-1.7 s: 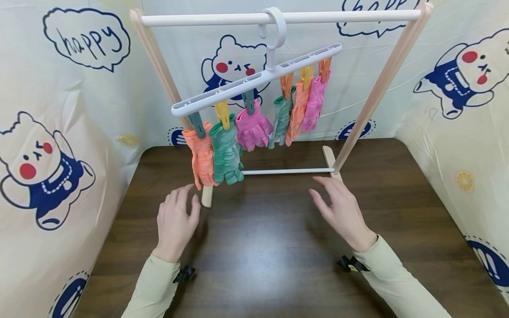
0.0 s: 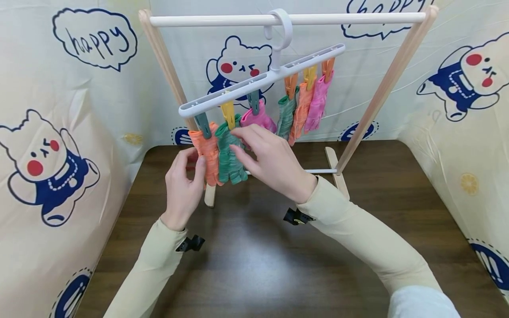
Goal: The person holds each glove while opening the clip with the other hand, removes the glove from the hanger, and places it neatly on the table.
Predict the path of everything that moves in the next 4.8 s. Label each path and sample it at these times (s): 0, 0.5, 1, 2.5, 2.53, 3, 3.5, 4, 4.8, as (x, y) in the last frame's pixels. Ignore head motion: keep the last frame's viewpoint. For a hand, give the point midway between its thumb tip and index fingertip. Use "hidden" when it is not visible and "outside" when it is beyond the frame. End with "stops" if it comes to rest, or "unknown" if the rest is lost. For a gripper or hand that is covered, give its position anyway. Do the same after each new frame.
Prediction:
orange glove: (208, 156) (209, 159) (207, 160) (208, 169) (208, 169) (207, 166) (206, 168) (203, 171) (199, 176)
left hand: (194, 153) (198, 146) (194, 147) (192, 151) (192, 151) (192, 151) (189, 154) (186, 159) (183, 165)
right hand: (224, 143) (197, 143) (199, 139) (189, 120) (189, 120) (189, 118) stops

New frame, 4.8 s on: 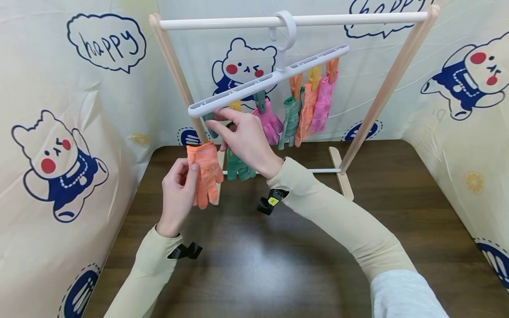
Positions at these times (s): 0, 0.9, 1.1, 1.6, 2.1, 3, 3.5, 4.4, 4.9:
orange glove: (205, 174) (203, 179) (201, 180) (196, 183) (190, 185) (178, 180) (179, 184) (180, 198) (177, 195)
left hand: (189, 163) (189, 169) (188, 171) (185, 174) (183, 179) (168, 179) (172, 186) (184, 205) (186, 200)
right hand: (200, 118) (234, 141) (246, 147) (268, 160) (281, 168) (291, 173) (290, 174) stops

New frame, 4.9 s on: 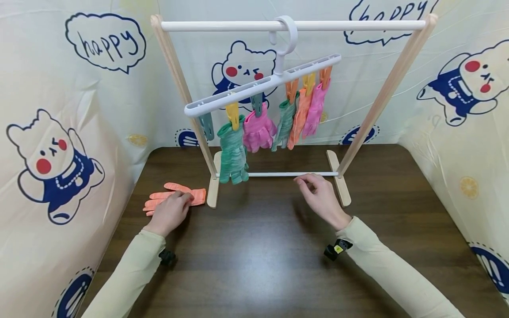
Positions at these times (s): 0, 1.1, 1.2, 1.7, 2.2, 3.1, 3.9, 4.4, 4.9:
left hand: (183, 202) (193, 194) (195, 193) (201, 184) (207, 168) (222, 148) stops
right hand: (289, 181) (287, 178) (288, 176) (279, 169) (271, 155) (251, 135) (233, 122) (228, 119) (222, 111)

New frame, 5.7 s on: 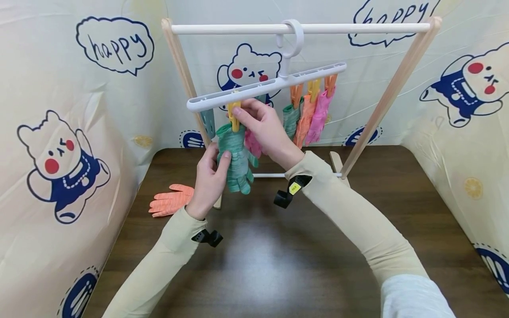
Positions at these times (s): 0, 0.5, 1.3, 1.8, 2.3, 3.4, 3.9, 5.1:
green glove: (235, 159) (236, 159) (237, 168) (237, 174) (236, 176) (237, 180) (240, 178) (255, 179)
left hand: (222, 148) (223, 149) (223, 161) (224, 166) (224, 169) (225, 175) (229, 177) (241, 182)
right hand: (226, 107) (228, 106) (230, 106) (230, 108) (234, 110) (262, 142) (278, 155) (299, 177)

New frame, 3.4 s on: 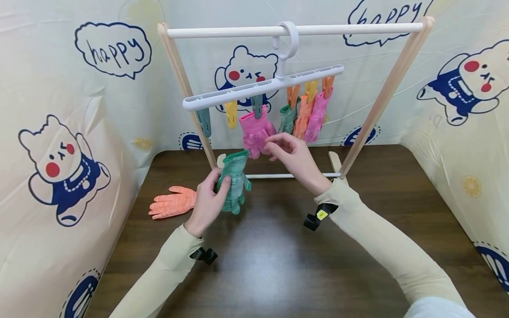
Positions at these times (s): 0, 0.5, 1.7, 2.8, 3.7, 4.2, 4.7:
green glove: (235, 181) (239, 179) (256, 179) (260, 199) (256, 194) stops
left hand: (222, 176) (227, 178) (239, 182) (260, 207) stops
right hand: (259, 143) (275, 155) (297, 177) (302, 182) stops

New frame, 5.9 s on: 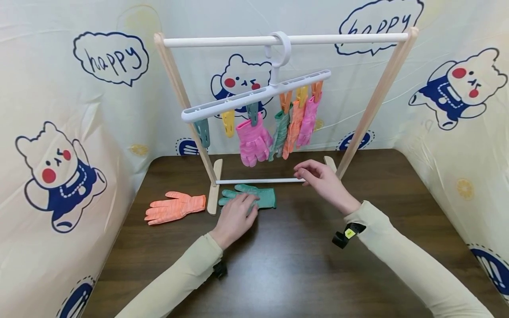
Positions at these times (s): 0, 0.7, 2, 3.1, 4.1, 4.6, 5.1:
left hand: (251, 202) (243, 187) (229, 148) (238, 138) stops
right hand: (290, 170) (283, 162) (266, 134) (252, 109) (243, 106) stops

